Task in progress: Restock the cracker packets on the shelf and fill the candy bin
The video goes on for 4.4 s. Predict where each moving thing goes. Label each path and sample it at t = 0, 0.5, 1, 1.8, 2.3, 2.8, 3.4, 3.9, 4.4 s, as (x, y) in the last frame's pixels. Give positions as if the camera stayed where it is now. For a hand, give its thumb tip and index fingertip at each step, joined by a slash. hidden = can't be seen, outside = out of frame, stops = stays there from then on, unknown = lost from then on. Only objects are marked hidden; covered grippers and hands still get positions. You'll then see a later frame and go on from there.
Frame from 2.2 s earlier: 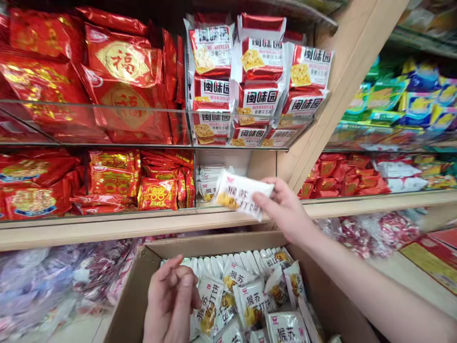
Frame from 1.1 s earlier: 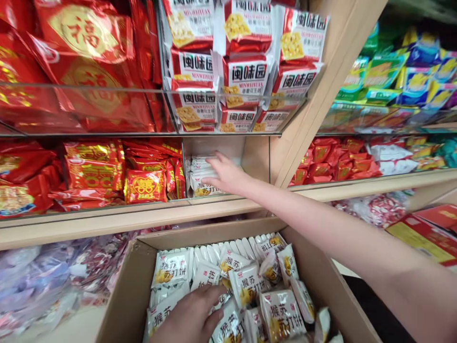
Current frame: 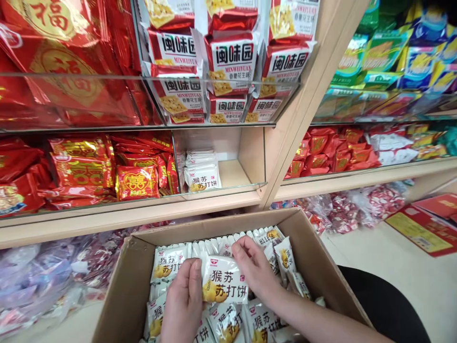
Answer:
white soda cracker packet: (224, 280) (227, 290) (221, 203) (200, 181) stops
white soda cracker packet: hidden hidden hidden hidden hidden (224, 316) (229, 275) (222, 274) (211, 164)
left hand: (201, 261)/(203, 277) (199, 269)/(201, 286) (169, 269)/(177, 259) (214, 286)/(223, 285) unknown
right hand: (233, 244)/(236, 257) (244, 232)/(246, 258) (235, 202)/(231, 193) (200, 189)/(199, 169) (230, 254)/(227, 251) (252, 335)/(248, 326) (240, 249)/(248, 254) (228, 287)/(227, 268) (217, 169)/(211, 163)

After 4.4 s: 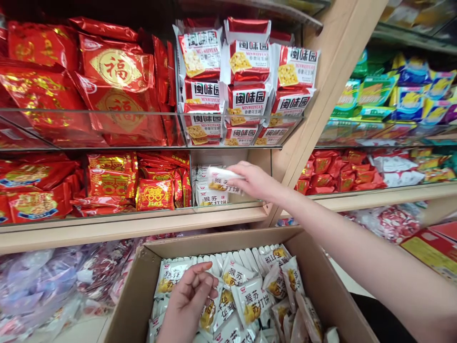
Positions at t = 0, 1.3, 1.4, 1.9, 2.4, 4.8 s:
white soda cracker packet: (224, 179) (212, 197) (212, 197) (212, 197) (212, 197) hidden
white soda cracker packet: (253, 302) (248, 308) (247, 302) (232, 280) (236, 179) (214, 196)
left hand: (212, 274)/(211, 267) (234, 331)/(232, 314) (235, 323)/(232, 302) (235, 291)/(229, 273) (218, 281)/(212, 269) unknown
right hand: (229, 184)/(224, 178) (246, 317)/(243, 296) (245, 307)/(245, 291) (244, 268)/(246, 267) (247, 195)/(242, 182) (248, 307)/(241, 311)

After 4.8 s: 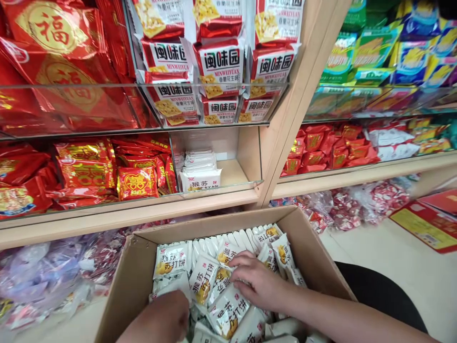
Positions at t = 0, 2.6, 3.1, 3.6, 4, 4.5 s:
white soda cracker packet: hidden hidden hidden (213, 274) (228, 246) (219, 258)
right hand: (238, 284)/(231, 288) (219, 151)/(222, 147) (220, 148)/(222, 145) (226, 247)/(222, 237) (243, 217)/(248, 234) (230, 288)/(229, 269)

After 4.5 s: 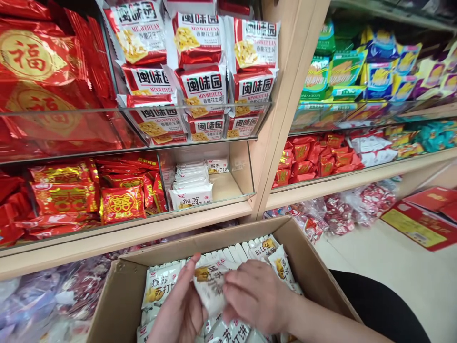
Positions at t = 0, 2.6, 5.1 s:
white soda cracker packet: (214, 283) (216, 171) hidden
white soda cracker packet: hidden (238, 333) (215, 171)
left hand: (198, 260)/(201, 252) outside/(228, 342) unknown
right hand: (226, 320)/(225, 296) (231, 285)/(222, 280) (220, 164)/(218, 159)

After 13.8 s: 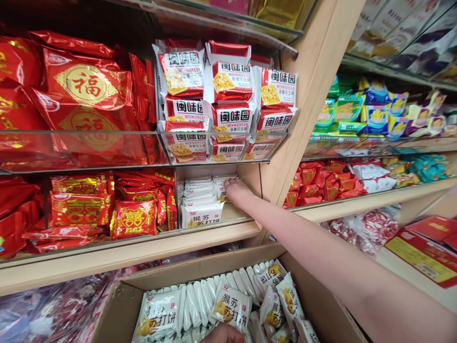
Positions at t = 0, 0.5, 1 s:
right hand: (233, 190)/(226, 184) (234, 194)/(228, 185) (250, 322)/(242, 312)

